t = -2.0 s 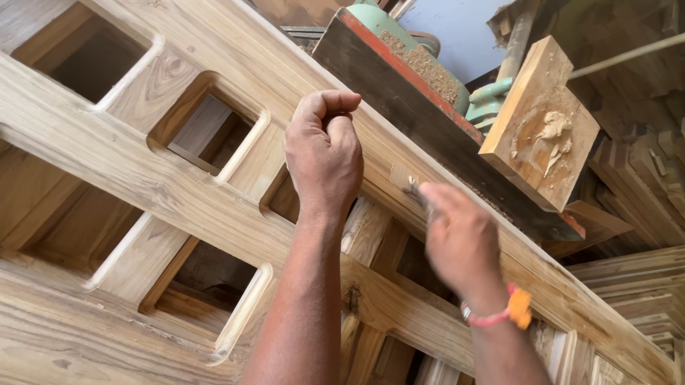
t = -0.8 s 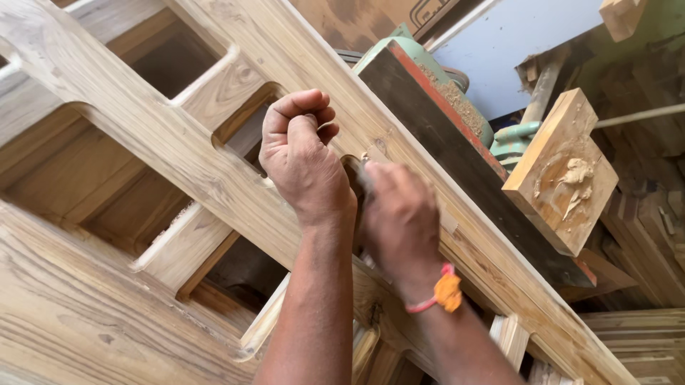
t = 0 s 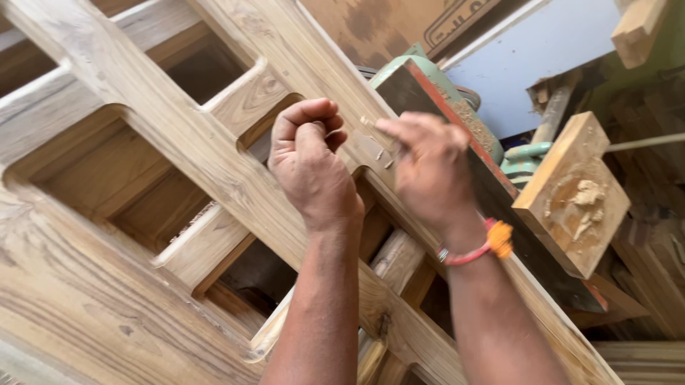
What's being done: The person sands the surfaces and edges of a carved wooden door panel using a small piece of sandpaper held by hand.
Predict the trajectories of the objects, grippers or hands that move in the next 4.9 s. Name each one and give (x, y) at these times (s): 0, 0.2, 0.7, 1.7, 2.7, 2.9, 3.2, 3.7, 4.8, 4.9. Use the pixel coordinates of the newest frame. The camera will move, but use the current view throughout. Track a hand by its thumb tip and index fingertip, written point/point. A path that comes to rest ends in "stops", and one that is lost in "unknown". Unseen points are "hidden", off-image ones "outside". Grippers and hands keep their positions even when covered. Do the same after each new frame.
small blue putty scraper: (380, 132) (378, 135) (434, 220) (367, 109) (487, 256) (432, 180) (364, 112) (486, 255) (436, 138) (422, 130)
left hand: (312, 119)/(323, 105) (313, 120)/(325, 106) (316, 121)/(329, 106) (317, 119)/(330, 103) (321, 122)/(336, 108) (321, 124)/(336, 110) (320, 127)/(336, 113) (327, 130)/(341, 117) stops
right hand: (401, 147)/(376, 126) (402, 135)/(370, 129) (463, 215)/(420, 206) (390, 106)/(358, 105) (507, 257)/(469, 239) (463, 180)/(421, 165) (405, 107)/(359, 105) (508, 249)/(470, 243) (452, 150)/(420, 136) (437, 127)/(409, 120)

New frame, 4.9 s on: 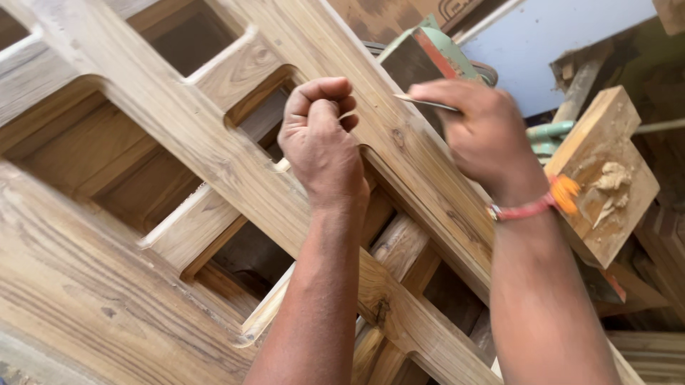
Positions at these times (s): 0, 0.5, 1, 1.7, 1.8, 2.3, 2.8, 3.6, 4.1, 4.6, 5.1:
small blue putty scraper: (427, 103) (475, 178) (500, 251) (519, 288) (528, 292) (539, 313) (548, 282) (574, 324) (559, 311) (537, 308) outside
left hand: (327, 99)/(342, 84) (329, 102)/(344, 87) (350, 107)/(365, 95) (359, 110)/(373, 99) (358, 110)/(373, 100) (365, 110)/(379, 100) (364, 114)/(382, 103) (374, 115)/(387, 104) (378, 119)/(392, 107) (405, 124)/(423, 117) (467, 202)/(500, 212)
right hand: (443, 99)/(414, 91) (481, 172)/(458, 177) (514, 262)/(500, 238) (530, 306)/(519, 277) (542, 310)/(528, 282) (551, 331)/(537, 299) (547, 286)/(549, 283) (573, 334)/(573, 314) (561, 315)/(565, 308) (534, 321)/(534, 302) outside

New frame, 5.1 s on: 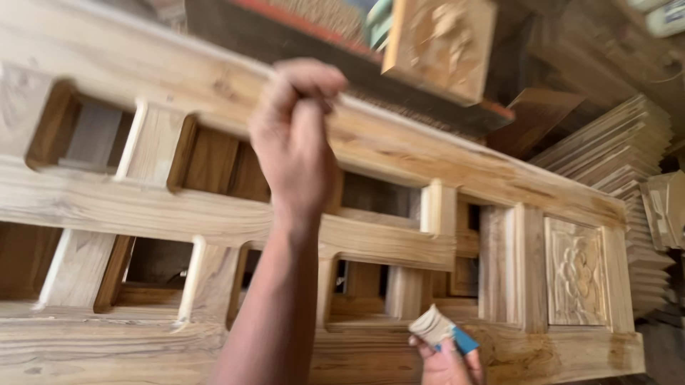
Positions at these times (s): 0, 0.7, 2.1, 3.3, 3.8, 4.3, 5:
small blue putty scraper: (443, 330) (481, 326) (528, 348) (533, 351) (534, 349) (492, 233) (493, 232)
left hand: (317, 99)/(340, 94) (379, 316)/(370, 288) (466, 244)/(446, 188) (488, 199)/(435, 179) (296, 284)/(269, 248) (193, 299)/(170, 270) (181, 283)/(161, 260)
right hand: (450, 338)/(445, 318) (491, 336)/(485, 318) (532, 355)/(536, 340) (538, 359)/(540, 340) (537, 356)/(538, 338) (504, 249)/(489, 227) (506, 247)/(490, 227)

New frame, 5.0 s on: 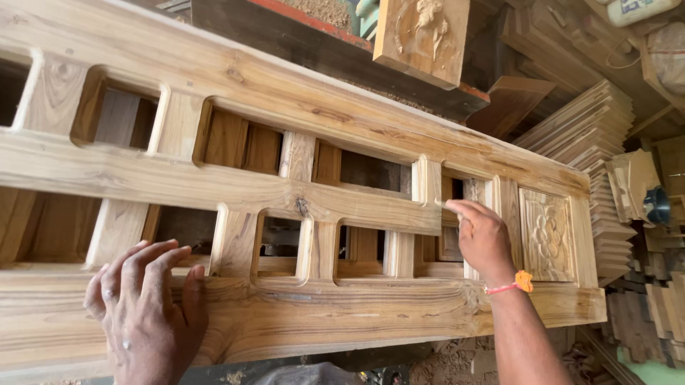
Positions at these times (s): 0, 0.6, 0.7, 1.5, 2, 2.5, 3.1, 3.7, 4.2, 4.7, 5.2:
small blue putty scraper: (451, 209) (455, 209) (424, 213) (307, 217) (324, 208) (316, 224) (316, 202) (339, 232) (330, 204) (341, 239) (314, 212)
left hand: (198, 266)/(180, 250) (200, 268)/(185, 253) (200, 267)/(185, 252) (194, 272)/(182, 263) (191, 273)/(182, 263) stops
right hand: (462, 220)/(448, 206) (456, 222)/(438, 206) (425, 225)/(410, 207) (324, 223)/(306, 208) (336, 221)/(319, 203) (336, 231)/(313, 213) (329, 212)/(310, 198) (358, 239)/(334, 226) (337, 215)/(321, 202) (354, 249)/(332, 238) (331, 214)/(306, 208)

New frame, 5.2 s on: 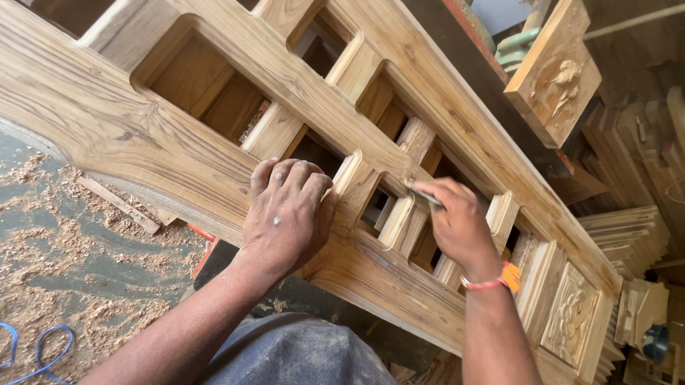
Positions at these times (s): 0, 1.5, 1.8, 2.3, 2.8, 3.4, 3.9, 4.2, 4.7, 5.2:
small blue putty scraper: (424, 192) (455, 261) (440, 304) (411, 313) (446, 326) (400, 291) (356, 253) (364, 255) (382, 276) (398, 263)
left hand: (334, 192)/(324, 184) (336, 194)/(328, 187) (334, 196)/(327, 188) (336, 203)/(331, 191) (329, 197)/(322, 189) (246, 168)/(247, 156) (146, 105)/(143, 106) (145, 107)/(146, 101) (147, 105)/(146, 96) (150, 111)/(147, 102)
right hand: (438, 202)/(419, 186) (455, 272)/(451, 247) (447, 320)/(440, 297) (422, 335)/(417, 308) (456, 345)/(452, 322) (409, 319)/(409, 288) (358, 292)/(359, 262) (370, 288)/(367, 258) (391, 301)/(388, 268) (396, 279)/(403, 259)

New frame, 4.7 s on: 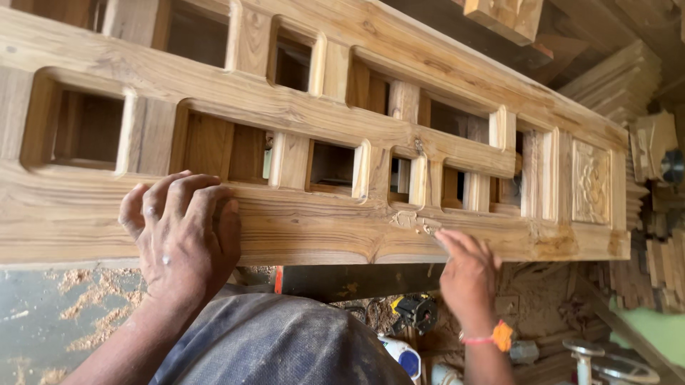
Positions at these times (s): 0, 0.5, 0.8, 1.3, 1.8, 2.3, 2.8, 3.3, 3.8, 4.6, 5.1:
small blue putty scraper: (438, 238) (446, 223) (403, 223) (453, 234) (448, 241) (423, 227) (386, 235) (364, 230) (352, 248) (378, 213) (386, 222)
right hand: (453, 254)/(441, 231) (450, 237)/(448, 218) (404, 236)/(406, 216) (456, 246)/(448, 226) (457, 251)/(446, 230) (434, 242)/(424, 217) (401, 249)/(390, 225) (376, 243)/(362, 217) (365, 251)/(357, 227) (385, 229)/(385, 207) (392, 237)/(387, 219)

